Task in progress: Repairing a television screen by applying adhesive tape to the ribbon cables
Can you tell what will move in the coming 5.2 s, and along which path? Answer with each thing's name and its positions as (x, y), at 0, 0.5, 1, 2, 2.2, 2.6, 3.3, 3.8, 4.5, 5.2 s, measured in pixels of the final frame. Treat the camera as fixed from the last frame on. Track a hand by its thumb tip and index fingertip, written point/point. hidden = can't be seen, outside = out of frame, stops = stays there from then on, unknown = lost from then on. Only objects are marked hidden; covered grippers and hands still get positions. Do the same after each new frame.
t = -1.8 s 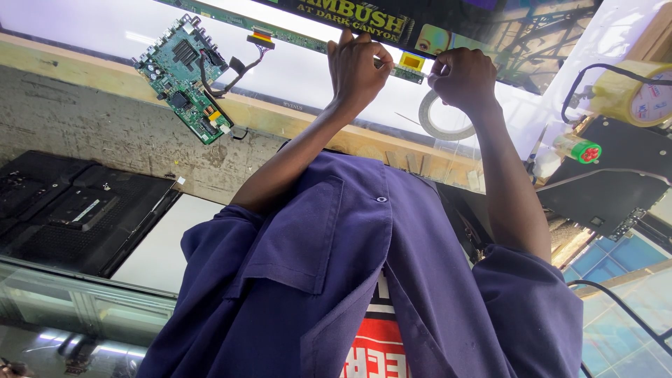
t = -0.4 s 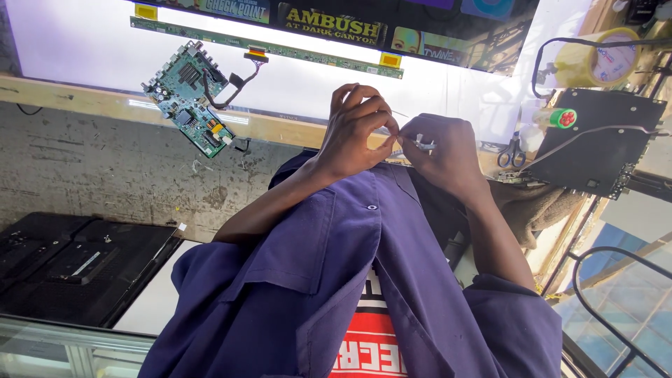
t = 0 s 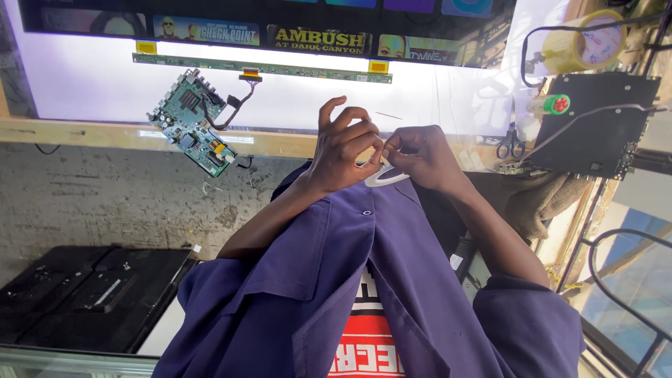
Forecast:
roll of thin white tape: (388, 174) (388, 182) (384, 159) (331, 188) (329, 189) (330, 185) (333, 200) (401, 165) outside outside
short strip of white tape: hidden hidden hidden hidden hidden hidden hidden (335, 69) (343, 64) (325, 85)
left hand: (378, 147)/(376, 151) (379, 149)/(377, 154) (359, 135)/(357, 133) (337, 123)/(317, 72) (332, 128)/(315, 74) (328, 126)/(304, 71) (348, 134)/(328, 95) (362, 118)/(333, 61) (353, 116)/(333, 63) (341, 131)/(317, 85)
right hand: (386, 152)/(386, 156) (384, 159)/(388, 164) (392, 142)/(398, 148) (337, 168)/(344, 161) (335, 168)/(342, 161) (338, 169)/(344, 157) (339, 181)/(337, 171) (387, 173)/(398, 142) outside outside

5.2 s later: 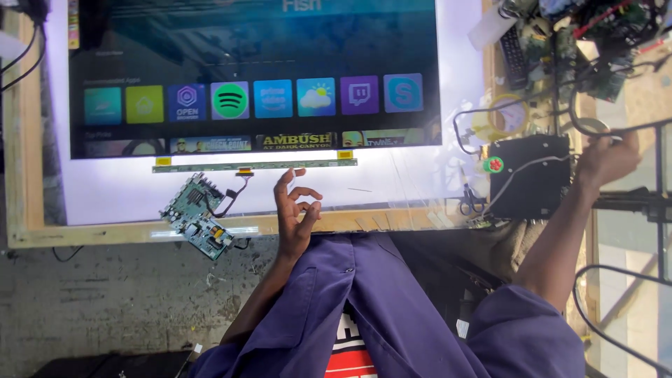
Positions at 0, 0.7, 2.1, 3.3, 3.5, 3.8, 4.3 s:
left hand: (315, 204)/(293, 173) (314, 207)/(293, 175) (318, 206)/(318, 197) (312, 205)/(313, 197) (313, 206)/(314, 198) (311, 210)/(313, 206) (307, 204)/(311, 208)
right hand: (606, 137)/(603, 133) (606, 126)/(599, 137) (367, 185)/(370, 186) unknown

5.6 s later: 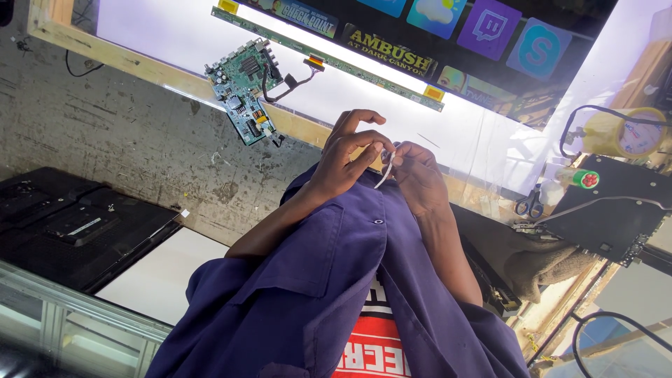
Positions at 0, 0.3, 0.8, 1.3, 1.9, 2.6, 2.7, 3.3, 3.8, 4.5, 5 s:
short strip of white tape: (385, 170) (397, 156) (407, 148) (397, 158) (400, 163) (411, 144) (414, 139) (426, 92) stops
left hand: (380, 144)/(393, 149) (378, 145)/(383, 146) (389, 155)/(388, 156) (387, 159)/(384, 162) (392, 163)/(388, 165) (390, 136)/(395, 137) (390, 133)/(394, 132) (414, 86)/(417, 82) stops
right hand: (393, 162)/(394, 161) (405, 156)/(406, 158) (418, 149)/(418, 153) (405, 158)/(414, 148) (398, 162)/(403, 160) (422, 150)/(428, 149) (431, 144)/(437, 144) (434, 95)/(436, 101) (432, 95)/(434, 98) stops

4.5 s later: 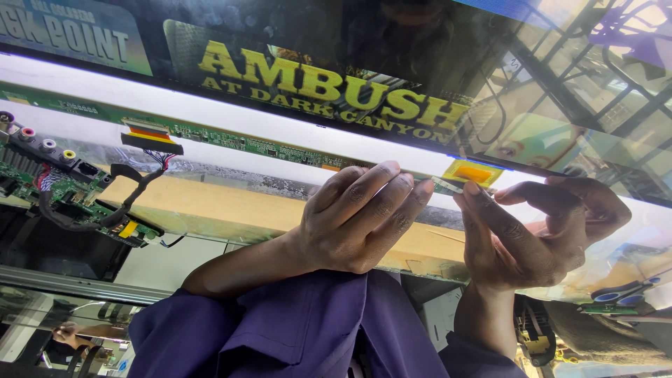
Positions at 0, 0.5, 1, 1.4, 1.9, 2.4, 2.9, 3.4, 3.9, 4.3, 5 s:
short strip of white tape: (446, 185) (448, 185) (447, 184) (446, 183) (446, 182) (462, 186) (461, 187) (461, 187) (478, 190) (484, 189) (483, 188)
left hand: (415, 204)/(428, 186) (416, 201)/(430, 184) (412, 202)/(430, 184) (412, 201)/(429, 182) (412, 200)/(430, 181) (417, 195)/(429, 182) (417, 196)/(430, 183) (415, 196)/(429, 184) (454, 203)/(471, 185) (460, 192)/(473, 186) (462, 192)/(472, 184)
right hand: (468, 184)/(472, 192) (467, 178)/(469, 188) (467, 176)/(469, 190) (466, 178)/(468, 187) (461, 183)/(470, 186) (494, 190)/(503, 193) (503, 185)/(495, 201) (503, 187)/(500, 200) (505, 185)/(501, 200) (504, 188)/(503, 193) (504, 184)/(504, 204)

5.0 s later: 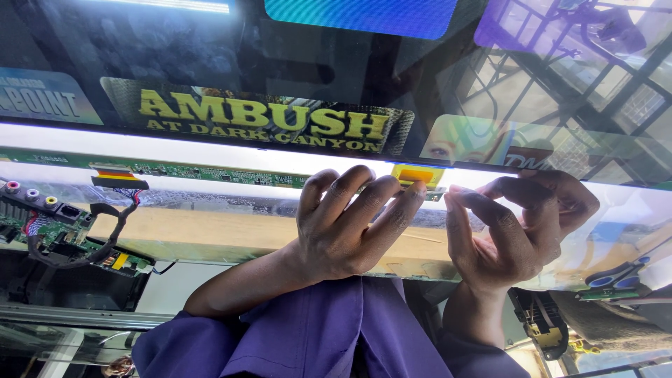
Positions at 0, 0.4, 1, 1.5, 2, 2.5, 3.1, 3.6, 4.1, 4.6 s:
short strip of white tape: (434, 189) (433, 189) (425, 206) (416, 219) outside outside hidden hidden hidden hidden
left hand: (409, 196)/(419, 187) (409, 195)/(418, 187) (398, 190)/(404, 194) (369, 196)/(398, 184) outside outside outside outside outside outside
right hand: (456, 183)/(461, 202) (455, 181)/(458, 202) (454, 202)/(453, 218) (452, 228)/(450, 239) outside outside outside outside outside outside

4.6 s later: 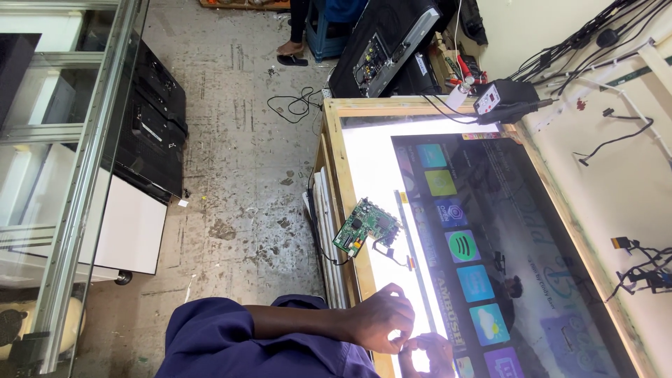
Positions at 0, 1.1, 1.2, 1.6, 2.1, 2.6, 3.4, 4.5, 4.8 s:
short strip of white tape: hidden hidden hidden hidden hidden hidden hidden (374, 353) (356, 317)
left hand: (406, 337)/(396, 339) (386, 329)/(382, 329) (385, 329)/(381, 329) (382, 331)/(380, 330) (382, 327)/(379, 324) (385, 333)/(385, 330) (390, 326)/(389, 323) (376, 356)/(388, 348) (352, 325)/(361, 315)
right hand: (405, 349)/(406, 351) (388, 339)/(391, 340) (386, 340)/(390, 340) (390, 333)/(392, 335) (393, 336)/(394, 335) (396, 342)/(393, 339) (385, 343)/(381, 333) (378, 377)/(378, 360) (360, 350)/(359, 337)

